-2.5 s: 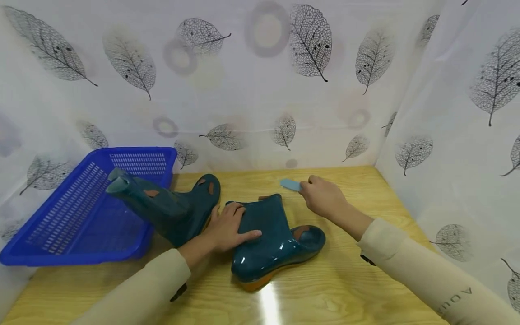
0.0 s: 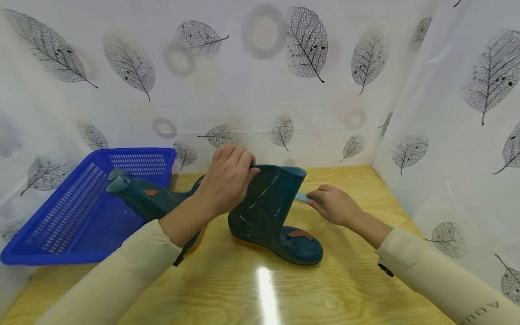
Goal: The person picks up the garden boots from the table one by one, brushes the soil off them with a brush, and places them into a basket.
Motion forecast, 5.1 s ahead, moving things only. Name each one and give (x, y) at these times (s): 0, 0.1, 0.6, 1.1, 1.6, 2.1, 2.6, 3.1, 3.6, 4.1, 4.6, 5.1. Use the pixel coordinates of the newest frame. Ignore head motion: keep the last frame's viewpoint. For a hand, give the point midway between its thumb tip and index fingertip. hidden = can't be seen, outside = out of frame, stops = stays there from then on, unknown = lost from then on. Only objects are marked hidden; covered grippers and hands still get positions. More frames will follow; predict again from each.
dark teal rubber boot: (268, 217) (268, 216) (267, 217) (260, 228) (248, 237) (245, 242) (246, 239) (245, 236) stops
light blue brush: (307, 199) (304, 206) (297, 220) (297, 221) (296, 219) (297, 219) (297, 212) (274, 234) (263, 224) (253, 219) (257, 216) (261, 212)
left hand: (254, 168) (254, 169) (255, 177) (235, 218) (216, 253) (214, 257) (216, 250) (215, 235) (214, 234) stops
right hand: (307, 202) (303, 207) (299, 220) (299, 222) (298, 220) (300, 219) (300, 213) (281, 237) (270, 225) (260, 221) (264, 220) (268, 217)

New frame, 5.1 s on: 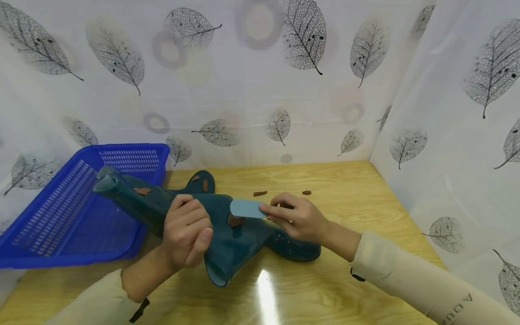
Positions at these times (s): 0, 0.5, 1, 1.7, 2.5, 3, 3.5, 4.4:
light blue brush: (258, 210) (253, 219) (255, 218) (240, 217) (270, 222) (279, 235) (278, 212) (293, 215)
right hand: (265, 216) (261, 222) (263, 221) (247, 223) (276, 226) (287, 238) (283, 217) (299, 220)

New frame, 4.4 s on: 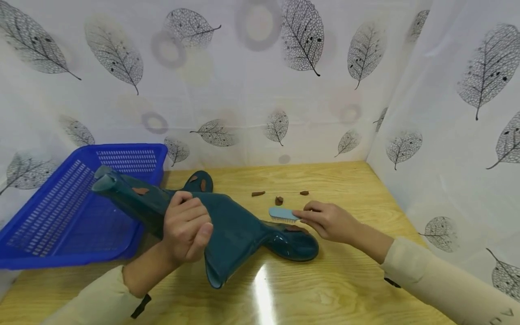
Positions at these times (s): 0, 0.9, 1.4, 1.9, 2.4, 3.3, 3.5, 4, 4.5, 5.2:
light blue brush: (291, 215) (310, 222) (320, 223) (324, 234) (311, 229) (304, 227) (313, 226) (306, 230) (287, 228) (315, 228)
right hand: (297, 219) (316, 227) (328, 228) (333, 237) (318, 234) (311, 229) (320, 230) (316, 233) (296, 232) (322, 234)

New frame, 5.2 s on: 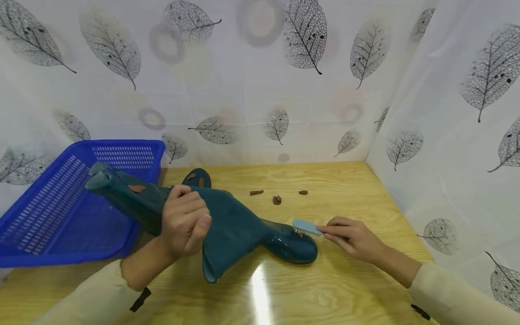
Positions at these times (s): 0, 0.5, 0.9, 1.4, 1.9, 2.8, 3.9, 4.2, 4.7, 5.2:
dark teal rubber boot: (237, 231) (242, 232) (239, 230) (243, 231) (240, 231) (239, 233) (239, 233) (239, 233) (241, 233) (247, 236)
light blue brush: (314, 228) (286, 224) (316, 233) (289, 227) (306, 237) (301, 216) (325, 202) (333, 197) (338, 195) (350, 194)
right hand: (321, 234) (294, 230) (323, 238) (296, 232) (314, 242) (306, 222) (330, 206) (338, 202) (343, 200) (353, 197)

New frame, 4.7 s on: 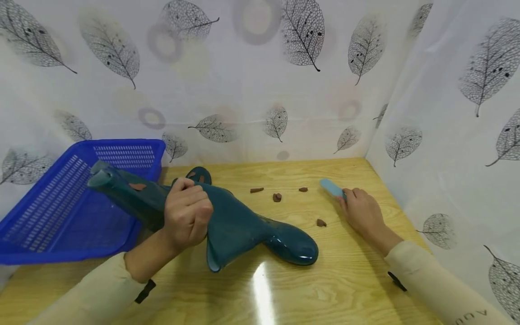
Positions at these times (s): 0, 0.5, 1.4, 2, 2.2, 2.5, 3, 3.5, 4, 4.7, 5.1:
dark teal rubber boot: (240, 228) (245, 231) (255, 233) (267, 209) (267, 208) (261, 216) (256, 228) (258, 230) (257, 232) (254, 233) (249, 229)
light blue brush: (337, 192) (349, 190) (354, 188) (354, 190) (353, 191) (353, 191) (352, 192) stops
left hand: (205, 214) (205, 218) (246, 209) (272, 194) (270, 194) (255, 192) (243, 226) (237, 235) (250, 232) (245, 235) (240, 240)
right hand: (342, 197) (352, 194) (359, 193) (359, 195) (359, 197) (359, 197) stops

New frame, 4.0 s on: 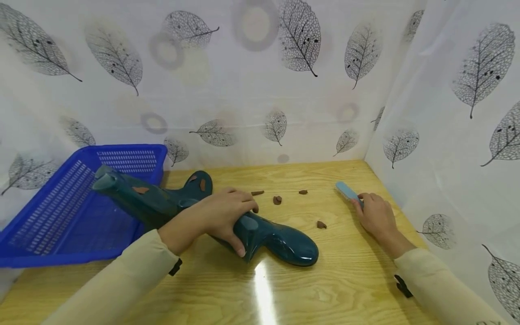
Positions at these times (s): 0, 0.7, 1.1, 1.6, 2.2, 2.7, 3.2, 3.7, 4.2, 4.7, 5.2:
dark teal rubber boot: (257, 234) (254, 235) (249, 231) (247, 222) (247, 217) (247, 209) (232, 181) (198, 159) (129, 126) (63, 137) (55, 175)
left hand: (251, 234) (245, 237) (241, 241) (246, 231) (245, 229) (242, 219) (224, 195) (187, 177) (113, 150) (47, 132) (38, 162)

